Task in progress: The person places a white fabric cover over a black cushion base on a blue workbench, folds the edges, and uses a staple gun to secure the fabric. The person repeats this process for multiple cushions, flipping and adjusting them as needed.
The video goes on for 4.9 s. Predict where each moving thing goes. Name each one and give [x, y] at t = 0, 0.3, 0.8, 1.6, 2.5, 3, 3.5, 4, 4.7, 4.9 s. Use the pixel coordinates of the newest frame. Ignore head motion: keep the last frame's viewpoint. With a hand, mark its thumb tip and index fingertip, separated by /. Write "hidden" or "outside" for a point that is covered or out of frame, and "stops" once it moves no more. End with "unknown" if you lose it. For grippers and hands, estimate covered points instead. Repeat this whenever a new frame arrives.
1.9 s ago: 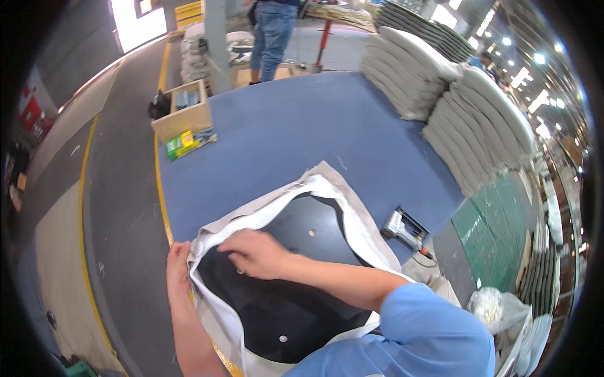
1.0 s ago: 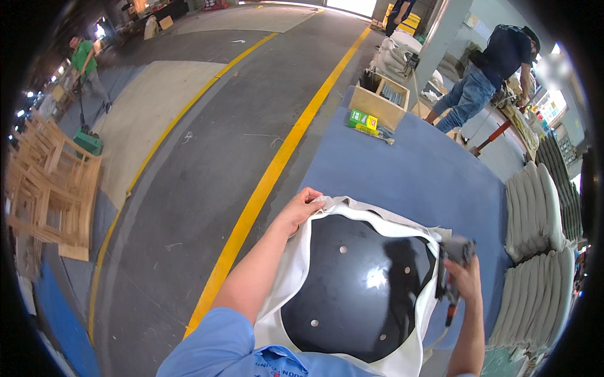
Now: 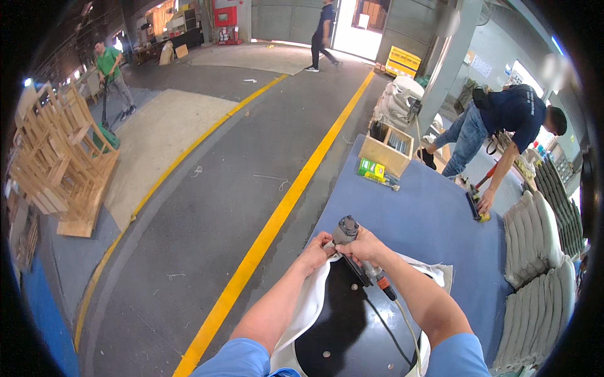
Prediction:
black cushion base with white fabric cover: [354, 325] [361, 325] [358, 316] [372, 316] [374, 335] [366, 311] [384, 330] [369, 329] [383, 330] [383, 330]
silver pneumatic staple gun: [357, 251] [392, 270] [457, 342] hidden [457, 352] stops
left hand: [339, 248]/[338, 239] [332, 245]/[331, 236] [344, 239]/[345, 229] [419, 267]/[418, 260] [445, 285]/[444, 281] [450, 306]/[448, 298] [448, 299]/[448, 296] [436, 277]/[437, 267] [433, 271]/[431, 274] [433, 268]/[429, 271]
right hand: [340, 248]/[341, 232] [378, 281]/[387, 251] [448, 343]/[465, 326] [432, 295]/[427, 294] [433, 316]/[430, 312] [448, 309]/[443, 307] [447, 309]/[442, 312] [445, 283]/[440, 288] stops

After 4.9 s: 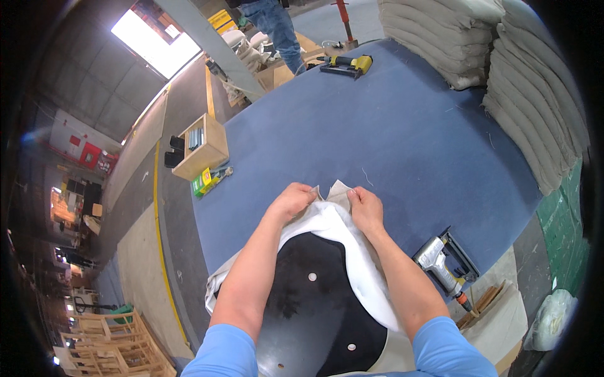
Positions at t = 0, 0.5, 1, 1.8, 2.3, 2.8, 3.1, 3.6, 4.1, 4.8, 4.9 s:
left hand: [316, 196]/[319, 201] [317, 193]/[318, 199] [319, 193]/[320, 199] [318, 192]/[322, 197] [319, 192]/[323, 198] [318, 192]/[321, 198] [319, 192]/[322, 198] [318, 192]/[320, 198] [328, 203]/[321, 204] [336, 223]/[337, 215] [335, 225]/[337, 218]
right hand: [350, 191]/[350, 198] [324, 215]/[323, 214] [335, 197]/[334, 199] [331, 202]/[333, 203] [332, 201]/[333, 203] [333, 202]/[331, 202] [332, 202]/[332, 202] [328, 202]/[331, 192] [327, 202]/[332, 199] stops

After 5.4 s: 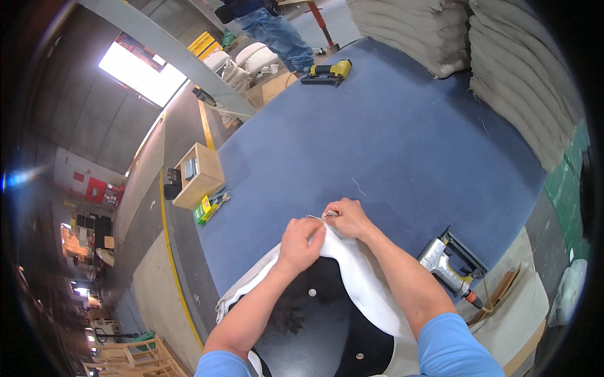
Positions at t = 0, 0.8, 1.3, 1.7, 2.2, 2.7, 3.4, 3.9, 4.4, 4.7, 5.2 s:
left hand: [323, 230]/[321, 227] [321, 223]/[317, 224] [320, 222]/[316, 220] [318, 227]/[320, 224] [320, 225]/[323, 225] [319, 229]/[324, 225] [313, 239]/[321, 231] stops
right hand: [325, 218]/[325, 217] [325, 220]/[326, 217] [327, 220]/[329, 217] [325, 226]/[330, 226] [326, 226]/[330, 227] [331, 229]/[333, 229] [335, 239]/[331, 233] [339, 240]/[333, 235] [337, 239]/[334, 235] [339, 240]/[334, 235] [339, 242]/[336, 240]

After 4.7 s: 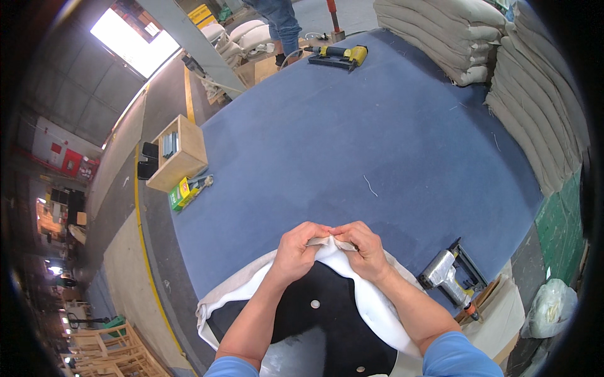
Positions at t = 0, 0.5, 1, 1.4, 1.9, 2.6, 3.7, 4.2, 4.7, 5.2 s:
silver pneumatic staple gun: [451, 274] [451, 274] [451, 274] [451, 274] [451, 274] [451, 274] [359, 217] [351, 217] [341, 222] [441, 212]
left hand: [314, 243]/[326, 236] [316, 244]/[328, 236] [319, 238]/[326, 238] [331, 224]/[338, 226] [338, 225]/[344, 226] [336, 237]/[342, 227] [347, 238]/[350, 224] [347, 237]/[349, 226] [349, 238]/[350, 226] [320, 254]/[312, 219]
right hand: [342, 244]/[339, 239] [343, 247]/[341, 245] [344, 251]/[339, 249] [340, 256]/[333, 251] [336, 256]/[329, 254] [366, 278]/[364, 270] [378, 231]/[335, 215] [373, 225]/[333, 216] [363, 221]/[332, 222] [444, 220]/[430, 190]

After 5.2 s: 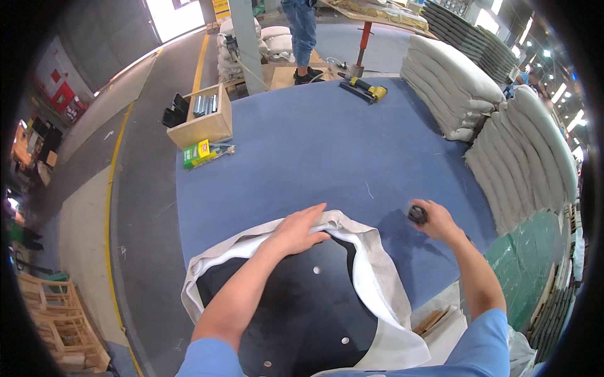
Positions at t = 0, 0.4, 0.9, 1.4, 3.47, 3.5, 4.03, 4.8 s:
black cushion base with white fabric cover: [294, 303] [293, 309] [289, 311] [291, 316] outside outside outside [244, 368]
silver pneumatic staple gun: [420, 216] [416, 244] [427, 250] stops
left hand: [324, 231]/[322, 203] [220, 246]/[228, 231] [217, 242]/[214, 237] [195, 282]/[179, 267] [173, 369]/[129, 358] [172, 367]/[130, 355] [175, 375]/[138, 363] [162, 344]/[134, 322]
right hand: [419, 226]/[412, 203] [416, 240]/[411, 217] [289, 213]/[290, 198] [365, 250]/[368, 241] outside/[228, 349] outside/[230, 349] [270, 341]/[226, 356] [240, 359]/[244, 355]

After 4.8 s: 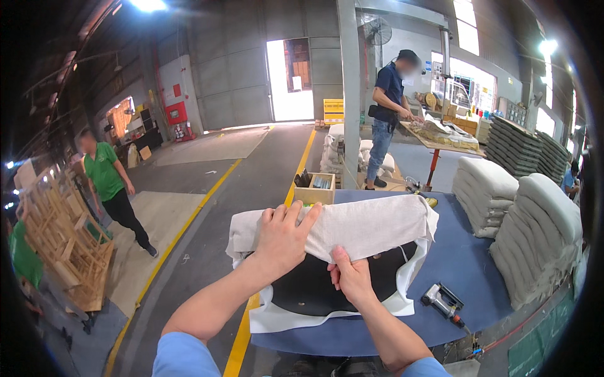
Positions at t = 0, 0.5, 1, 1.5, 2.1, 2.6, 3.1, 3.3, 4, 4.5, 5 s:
black cushion base with white fabric cover: [330, 262] [334, 260] [335, 264] [338, 252] [342, 250] [334, 260] [326, 263] [322, 269] [314, 266] [313, 270] [319, 276]
silver pneumatic staple gun: [442, 301] [442, 301] [442, 301] [452, 297] [446, 297] [443, 300] [443, 300] hidden hidden hidden [410, 283]
left hand: [296, 242]/[318, 208] [265, 265]/[286, 246] [341, 239]/[343, 203] [327, 223]/[325, 192] [314, 242]/[336, 194] [325, 239]/[334, 195] [334, 238]/[332, 212] [337, 239]/[330, 217] [324, 237]/[312, 219] [319, 237]/[309, 220] [331, 240]/[324, 217]
right hand: [337, 247]/[330, 263] [339, 248]/[334, 260] [340, 248]/[334, 262] [437, 297]/[441, 294] [440, 298]/[443, 291] [347, 235]/[340, 243] [355, 230]/[351, 243] [393, 249]/[389, 249] [439, 305]/[446, 292] [440, 285]/[449, 267] [407, 307]/[415, 283]

